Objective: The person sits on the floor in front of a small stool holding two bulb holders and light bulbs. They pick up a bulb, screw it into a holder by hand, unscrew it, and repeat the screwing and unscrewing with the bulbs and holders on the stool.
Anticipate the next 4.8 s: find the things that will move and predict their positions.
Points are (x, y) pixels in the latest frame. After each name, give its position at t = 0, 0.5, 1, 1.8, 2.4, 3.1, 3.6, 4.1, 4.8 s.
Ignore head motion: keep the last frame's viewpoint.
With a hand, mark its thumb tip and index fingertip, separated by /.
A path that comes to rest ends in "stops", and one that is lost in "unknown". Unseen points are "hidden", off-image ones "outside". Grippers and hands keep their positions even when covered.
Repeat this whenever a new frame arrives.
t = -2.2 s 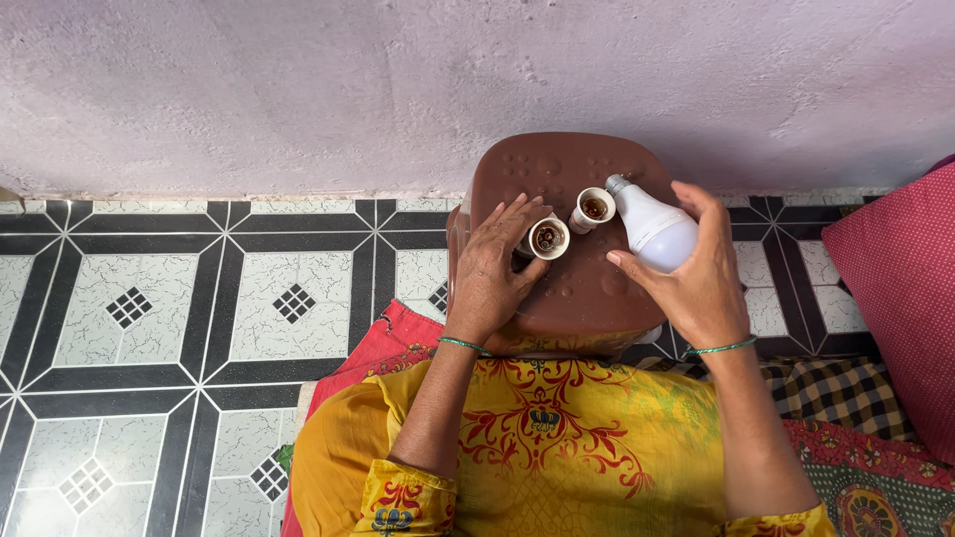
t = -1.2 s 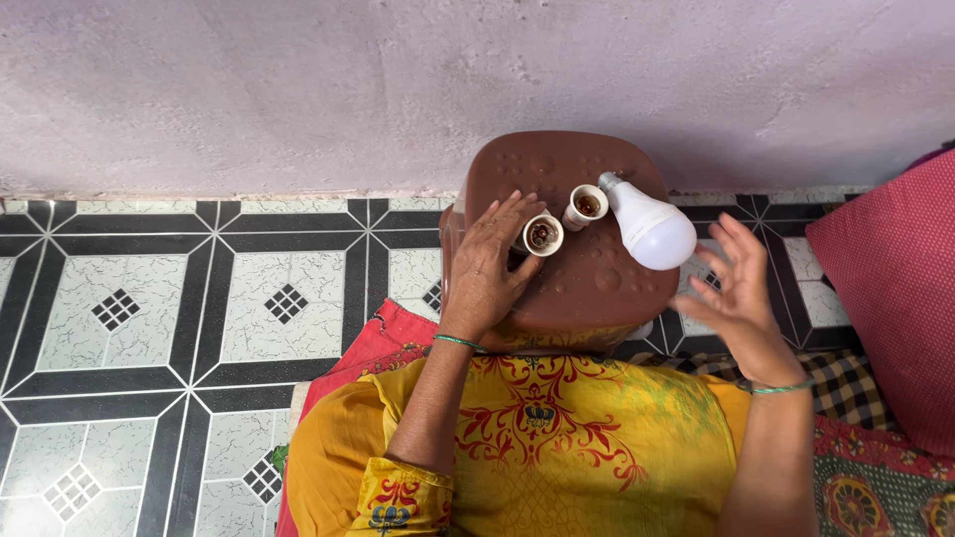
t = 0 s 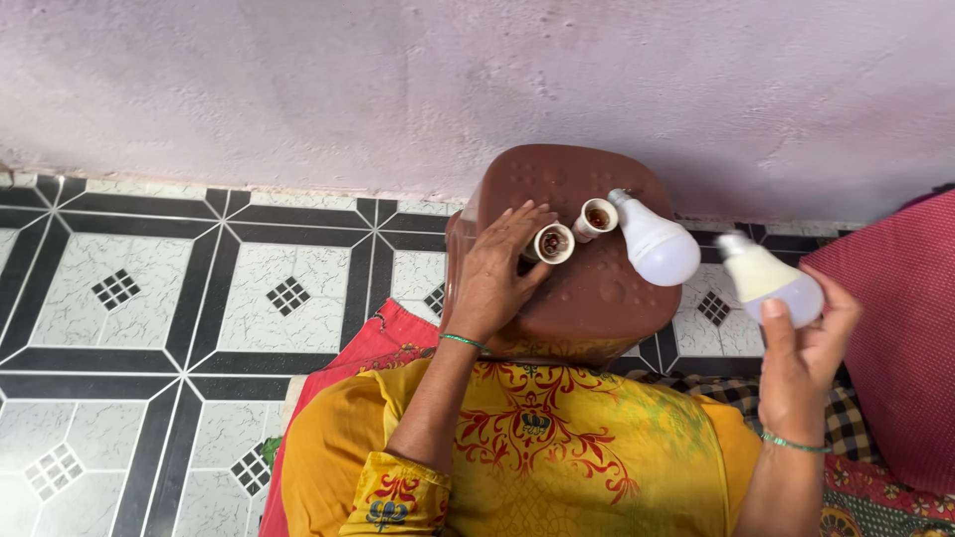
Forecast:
small bulb with cream neck: (771, 283) (599, 259) (573, 248) (563, 256) (580, 258) (579, 267) (572, 253) (578, 250) (576, 267)
left hand: (551, 264)/(552, 215) (561, 264)/(563, 212) (571, 266)/(569, 214) (571, 267)/(568, 216) (570, 267)/(567, 216) (565, 267)/(564, 215) (563, 264)/(560, 214) (550, 265)/(560, 216) (562, 267)/(561, 217)
right hand: (765, 304)/(808, 278) (597, 298)/(620, 213) (607, 296)/(573, 232) (608, 278)/(566, 265) (569, 309)/(605, 218) (548, 308)/(599, 227) (548, 296)/(587, 214) (535, 265)/(602, 212) (540, 289)/(595, 211)

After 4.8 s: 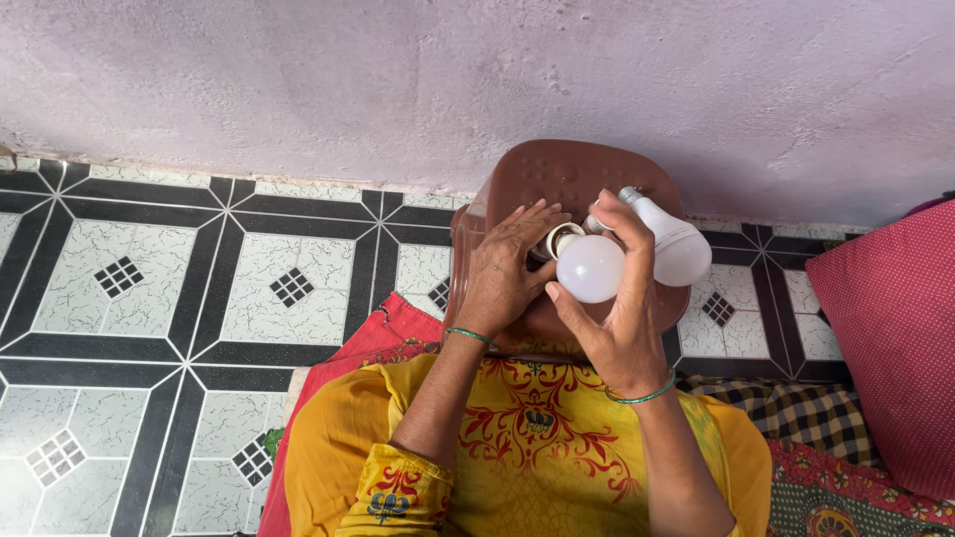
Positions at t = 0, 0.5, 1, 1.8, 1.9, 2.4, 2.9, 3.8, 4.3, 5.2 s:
large white LED bulb: (670, 242) (670, 242) (670, 242) (670, 242) (670, 242) (666, 244) (648, 288) (594, 258) (599, 257) (604, 269)
small bulb with cream neck: (589, 265) (862, 300) (742, 332) (656, 345) (645, 347) stops
left hand: (568, 265)/(569, 214) (559, 266)/(563, 214) (546, 270)/(553, 218) (541, 271)/(549, 222) (542, 270)/(551, 221) (550, 267)/(558, 218) (570, 263)/(576, 213) (585, 262)/(584, 211) (580, 263)/(582, 213) (542, 266)/(530, 176)
right hand: (547, 286)/(606, 208) (868, 330)/(903, 300) (732, 319)/(769, 332) (608, 352)/(664, 321) (652, 317)/(697, 291) (625, 273)/(667, 224) (655, 332)/(674, 278) (635, 304)/(597, 228) (611, 301)/(611, 215) (541, 271)/(563, 227)

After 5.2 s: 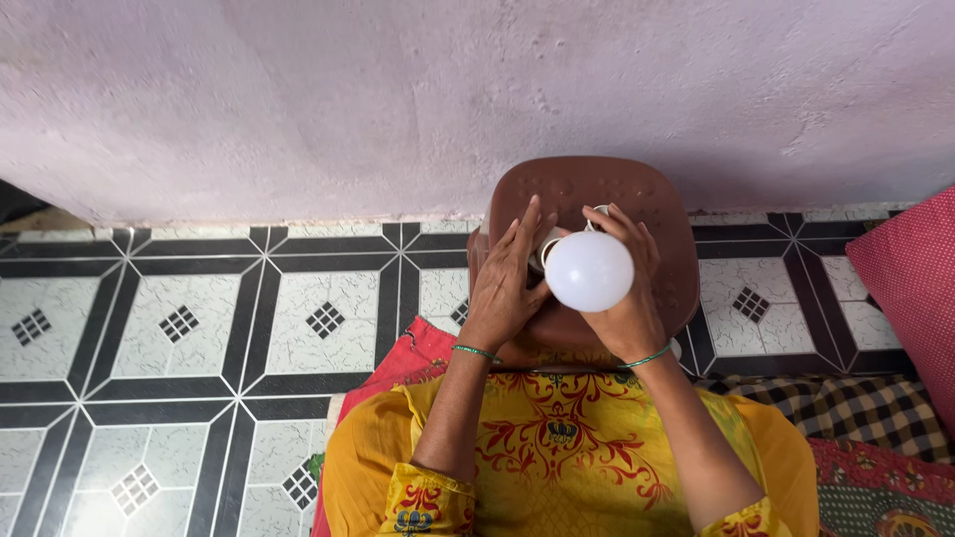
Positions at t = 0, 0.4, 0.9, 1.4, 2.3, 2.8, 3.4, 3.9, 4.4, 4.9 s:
large white LED bulb: (588, 270) (588, 270) (588, 270) (578, 263) (382, 266) (395, 321) (407, 330) stops
small bulb with cream neck: (675, 349) (675, 349) (675, 349) (675, 349) (675, 349) (675, 349) (675, 349) (675, 349) (665, 325) (606, 315)
left hand: (558, 277)/(534, 192) (534, 292)/(527, 222) (535, 320)/(496, 260) (532, 295)/(543, 238) (381, 269)/(312, 237) (401, 293)/(373, 302) (396, 313)/(377, 295) (651, 434)/(666, 398) (694, 377)/(714, 339) (653, 443)/(692, 391)
right hand: (556, 283)/(571, 237) (532, 281)/(535, 251) (511, 279)/(519, 242) (515, 270)/(512, 243) (509, 275)/(516, 239) (535, 277)/(540, 243) (529, 278)/(535, 242) (498, 280)/(510, 241) (485, 285)/(496, 243) (509, 272)/(517, 236)

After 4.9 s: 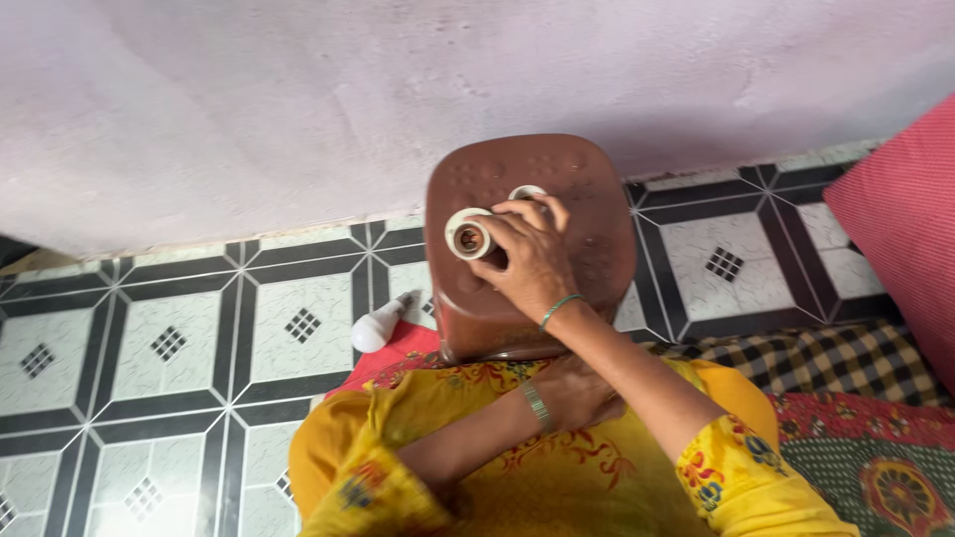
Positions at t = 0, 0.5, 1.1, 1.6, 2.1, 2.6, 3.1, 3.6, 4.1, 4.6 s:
small bulb with cream neck: (551, 292) (424, 289) (444, 248) (471, 253) (470, 240) (466, 244) (474, 252) (477, 252) (478, 251) (447, 247)
left hand: (631, 411)/(664, 356) (438, 325)/(433, 260) (451, 286)/(468, 215) (464, 288)/(491, 222) (493, 277)/(468, 211) (504, 257)/(450, 192) (521, 268)/(466, 204) (508, 280)/(454, 204) (513, 288)/(455, 209) (491, 265)/(415, 220)
right hand: (471, 258)/(473, 222) (476, 256)/(479, 219) (472, 259)/(476, 220) (473, 263)/(479, 227) (478, 258)/(478, 223) (498, 249)/(481, 219) (498, 249)/(488, 216) (496, 253)/(489, 214) (488, 254)/(489, 216) (495, 249)/(490, 217)

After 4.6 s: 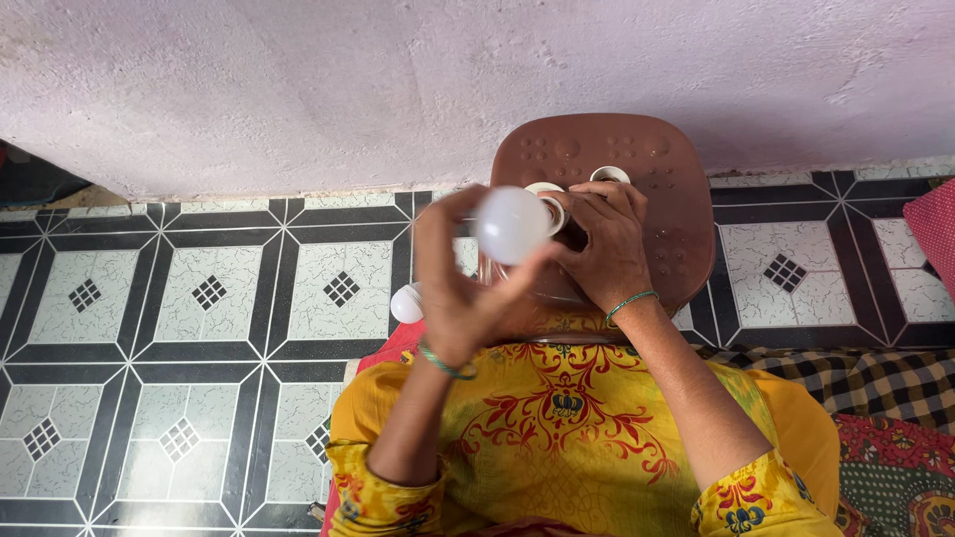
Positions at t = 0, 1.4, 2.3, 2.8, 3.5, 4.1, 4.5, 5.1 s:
large white LED bulb: (407, 303) (434, 293) (497, 225) (519, 214) (548, 226) (556, 220) stops
small bulb with cream neck: (513, 225) (417, 263) stops
left hand: (554, 248)/(482, 193) (463, 295)/(418, 274) (522, 262)/(489, 166) (542, 250)/(516, 160) (541, 250)/(582, 179) (562, 225)/(550, 178) (567, 221)/(562, 172) (580, 226)/(573, 177)
right hand: (548, 233)/(547, 199) (573, 237)/(584, 202) (557, 231)/(560, 187) (545, 233)/(552, 190) (548, 231)/(562, 207) (565, 219)/(568, 195) (586, 220)/(591, 174) (577, 234)/(610, 145)

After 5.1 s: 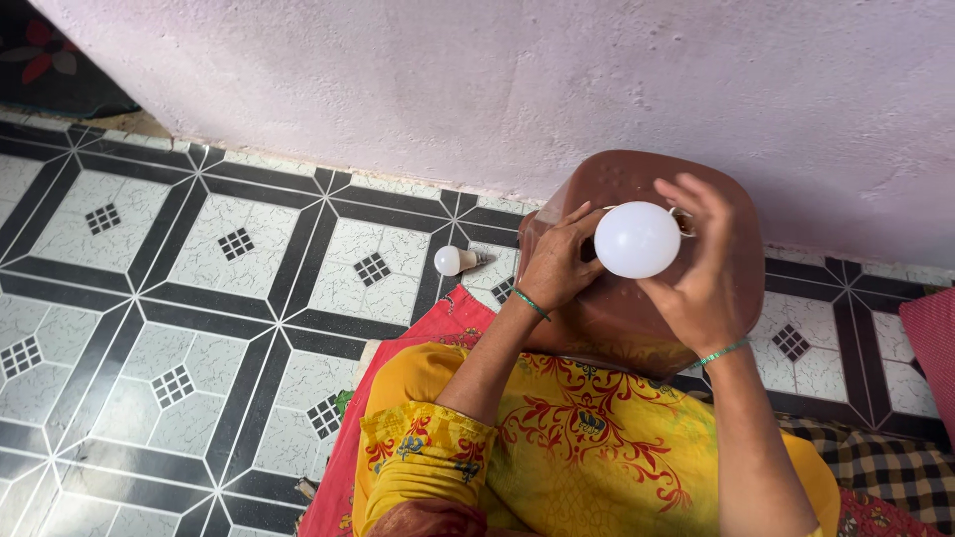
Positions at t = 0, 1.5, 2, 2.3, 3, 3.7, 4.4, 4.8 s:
large white LED bulb: (637, 240) (626, 245) (617, 237) (618, 241) (438, 291) (456, 309) (456, 309) hidden
small bulb with cream neck: (455, 261) (455, 261) (455, 261) (455, 261) (455, 261) (455, 261) (461, 202) (616, 234)
left hand: (615, 260)/(619, 214) (630, 283)/(648, 211) (624, 269)/(615, 196) (616, 268)/(598, 193) (448, 285)/(429, 256) (463, 274)/(436, 265) (478, 223)/(454, 179) (588, 278)/(611, 195)
right hand: (624, 265)/(676, 189) (588, 253)/(594, 213) (599, 260)/(593, 210) (575, 260)/(586, 219) (609, 255)/(623, 228) (620, 264)/(637, 234) (606, 266)/(617, 226) (591, 265)/(600, 221)

